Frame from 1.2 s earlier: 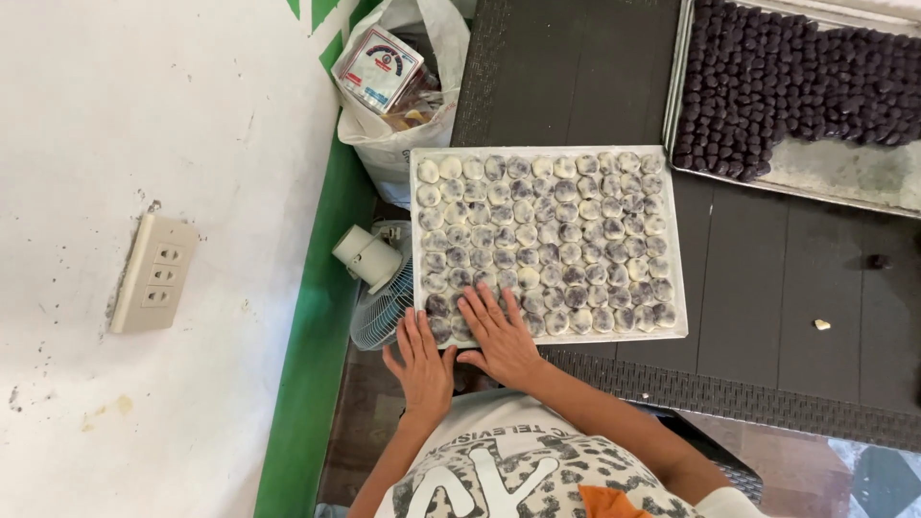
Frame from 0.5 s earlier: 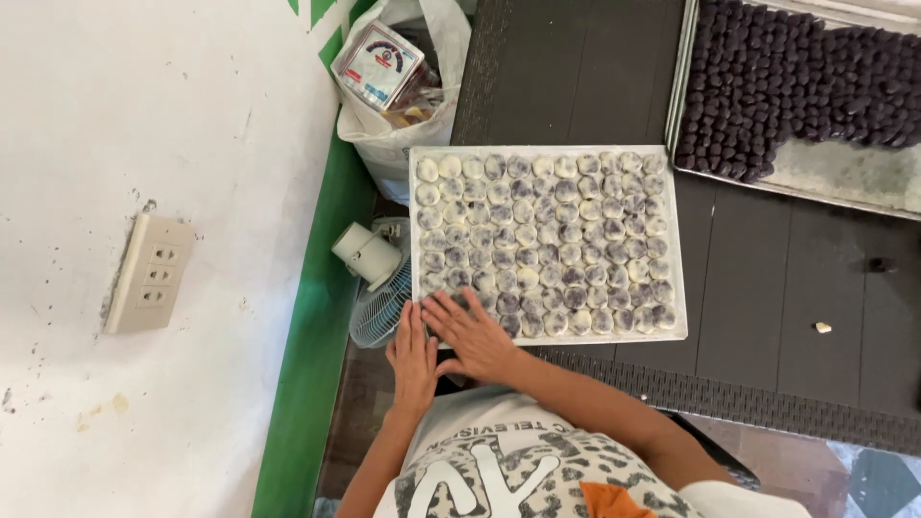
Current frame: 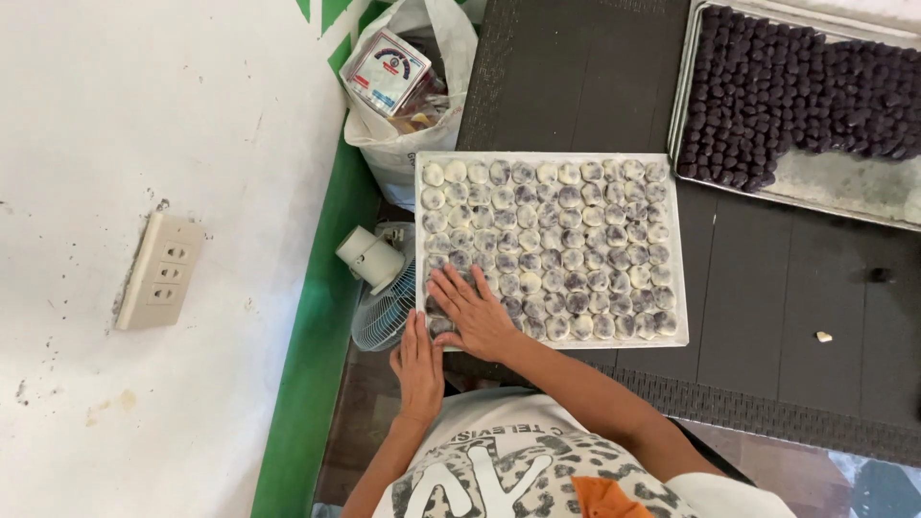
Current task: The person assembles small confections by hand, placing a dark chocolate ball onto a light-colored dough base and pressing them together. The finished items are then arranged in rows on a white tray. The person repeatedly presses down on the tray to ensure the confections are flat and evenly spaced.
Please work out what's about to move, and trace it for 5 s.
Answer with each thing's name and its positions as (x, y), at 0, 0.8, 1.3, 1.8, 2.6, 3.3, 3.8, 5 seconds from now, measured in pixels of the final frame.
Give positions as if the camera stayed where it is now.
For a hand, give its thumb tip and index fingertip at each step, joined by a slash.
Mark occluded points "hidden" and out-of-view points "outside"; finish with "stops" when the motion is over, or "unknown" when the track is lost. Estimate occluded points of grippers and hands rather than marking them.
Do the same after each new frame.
left hand: (437, 344)/(422, 313) (445, 344)/(423, 314) (449, 342)/(425, 310) (452, 341)/(426, 309) (455, 342)/(429, 308) (510, 344)/(500, 308) (592, 371)/(585, 328) (574, 276)/(569, 229)
right hand: (431, 344)/(427, 282) (423, 282)/(419, 225) (419, 239)/(420, 183) (427, 204)/(447, 150) (515, 201)/(541, 155) (607, 319)/(620, 266) (586, 399)/(584, 329) (551, 285)/(572, 227)

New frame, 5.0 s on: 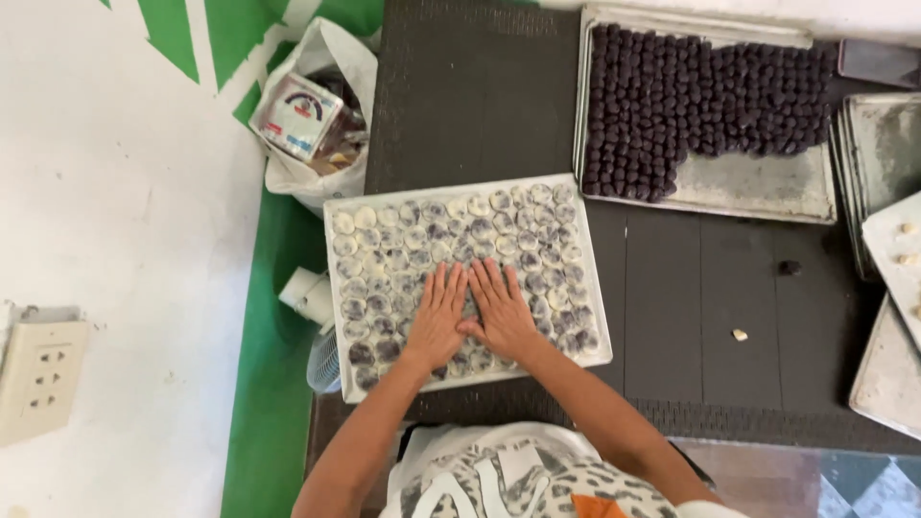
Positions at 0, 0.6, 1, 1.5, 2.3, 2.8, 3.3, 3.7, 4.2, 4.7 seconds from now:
left hand: (478, 317)/(466, 273) (465, 276)/(456, 235) (453, 267)/(447, 239) (452, 252)/(446, 233) (456, 230)/(449, 212) (453, 227)/(444, 213) (433, 241)/(429, 212) (343, 316)/(329, 290) (343, 329)/(324, 309) (336, 334)/(331, 319)
right hand: (454, 331)/(468, 271) (443, 282)/(458, 230) (464, 260)/(469, 237) (464, 250)/(469, 225) (460, 246)/(469, 212) (454, 237)/(463, 214) (436, 252)/(449, 202) (417, 253)/(429, 202) (380, 259)/(390, 205) (400, 287)/(415, 229)

